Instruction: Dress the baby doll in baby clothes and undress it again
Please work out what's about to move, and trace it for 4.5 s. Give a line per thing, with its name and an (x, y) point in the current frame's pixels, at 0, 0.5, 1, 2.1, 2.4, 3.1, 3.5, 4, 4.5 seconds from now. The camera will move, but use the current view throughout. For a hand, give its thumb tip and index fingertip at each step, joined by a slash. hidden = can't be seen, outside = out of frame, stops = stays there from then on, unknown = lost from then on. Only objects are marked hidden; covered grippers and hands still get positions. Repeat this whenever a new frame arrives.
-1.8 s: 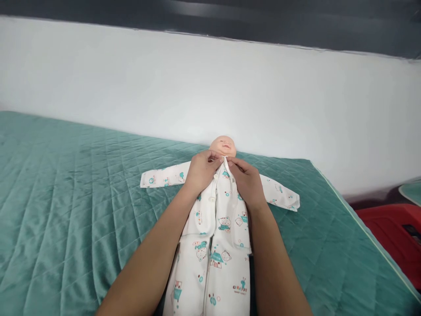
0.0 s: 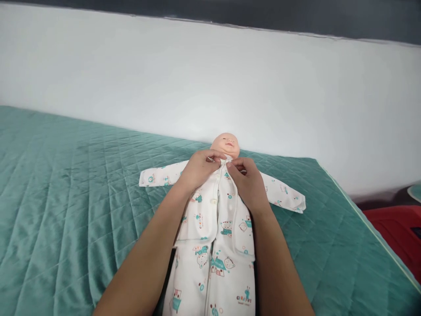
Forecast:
left hand: (219, 164)/(228, 160) (223, 158)/(227, 161) (224, 160)/(226, 162) (225, 160)/(225, 163) (227, 158)/(226, 159) (227, 164)/(231, 155) (222, 161)/(231, 160) stops
right hand: (228, 164)/(231, 167) (232, 164)/(227, 162) (229, 164)/(227, 158) (231, 163)/(227, 159) (230, 163)/(228, 159) (226, 168)/(228, 163) (227, 167)/(230, 161) (231, 165)/(231, 163) (232, 165)/(226, 167)

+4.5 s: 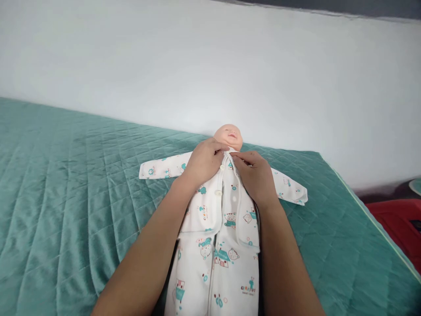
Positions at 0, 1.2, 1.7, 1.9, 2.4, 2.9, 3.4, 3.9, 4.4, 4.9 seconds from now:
left hand: (222, 151)/(233, 151) (227, 170)/(222, 171) (233, 164)/(230, 168) (234, 167)/(233, 170) (230, 168)/(229, 168) (233, 168)/(228, 173) (223, 172)/(231, 164) (230, 163)/(222, 173) (226, 155)/(218, 166) (227, 198)/(224, 199)
right hand: (235, 157)/(229, 159) (238, 174)/(242, 182) (239, 166)/(240, 174) (236, 165)/(237, 172) (235, 166)/(236, 173) (236, 163)/(236, 168) (233, 161)/(234, 167) (235, 161)/(236, 167) (233, 175)/(234, 170) (216, 207)/(236, 208)

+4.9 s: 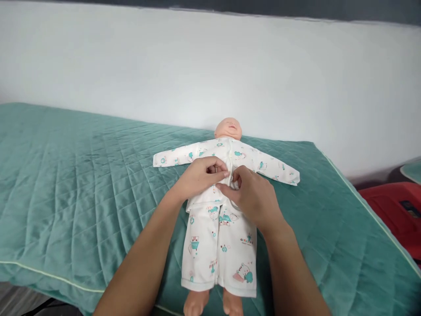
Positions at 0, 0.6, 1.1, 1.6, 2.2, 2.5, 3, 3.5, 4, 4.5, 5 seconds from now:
left hand: (230, 173)/(227, 175) (229, 174)/(225, 173) (232, 175)/(227, 178) (230, 172)/(229, 174) (229, 174)/(229, 171) (233, 173)/(233, 171) (230, 175)/(233, 169) (226, 174)/(233, 168) (218, 181)/(226, 179) (196, 154)/(199, 149) (176, 174)/(178, 156)
right hand: (221, 183)/(237, 183) (234, 172)/(238, 182) (231, 177)/(233, 177) (229, 178)/(232, 175) (227, 180)/(229, 174) (225, 182)/(227, 177) (224, 186)/(227, 174) (233, 175)/(232, 170) (255, 164)/(255, 165) (250, 166)/(253, 152) (251, 241)/(253, 207)

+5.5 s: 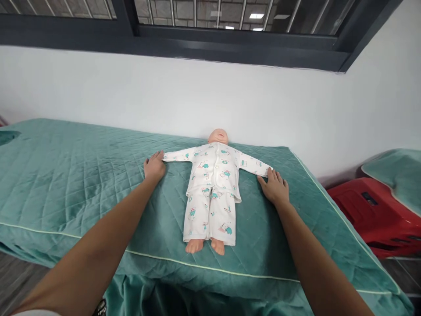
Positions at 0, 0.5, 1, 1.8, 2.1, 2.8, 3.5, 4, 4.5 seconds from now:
left hand: (161, 162)/(164, 151) (160, 167)/(162, 157) (182, 209)/(192, 199) (182, 248)/(186, 247) (199, 249)/(192, 221) (191, 250)/(191, 238) (210, 238)/(218, 236) (211, 249)/(220, 239) (217, 249)/(222, 241)
right hand: (260, 175)/(270, 168) (262, 175)/(273, 169) (234, 232)/(239, 210) (229, 249)/(227, 244) (216, 250)/(220, 223) (225, 249)/(229, 242) (227, 248)/(226, 240) (230, 251)/(228, 250) (225, 249)/(224, 245)

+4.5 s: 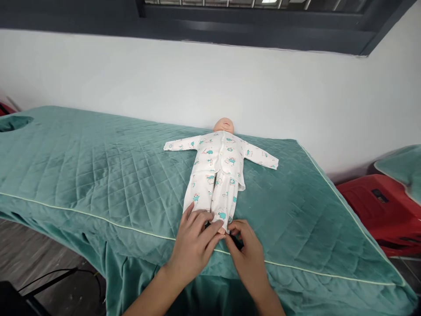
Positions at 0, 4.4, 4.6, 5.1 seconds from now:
left hand: (219, 231)/(224, 223) (214, 149)/(217, 140) (222, 134)/(228, 133) (222, 132)/(228, 131)

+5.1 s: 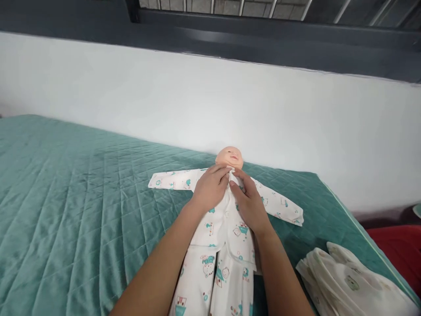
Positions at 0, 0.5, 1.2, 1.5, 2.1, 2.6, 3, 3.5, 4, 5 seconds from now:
left hand: (227, 173)/(234, 169) (226, 173)/(235, 170) (226, 176)/(239, 173) (228, 177)/(242, 173) (228, 190)/(233, 181) (227, 191)/(231, 181) (224, 192)/(238, 189) (225, 208)/(225, 201) (224, 217)/(233, 202) (221, 216)/(225, 207)
right hand: (232, 180)/(231, 170) (232, 182)/(230, 173) (237, 181)/(237, 178) (238, 184)/(238, 180) (236, 203)/(233, 194) (236, 203)/(230, 193) (239, 201)/(239, 197) (240, 205)/(232, 212) (235, 204)/(230, 213) (229, 216)/(229, 220)

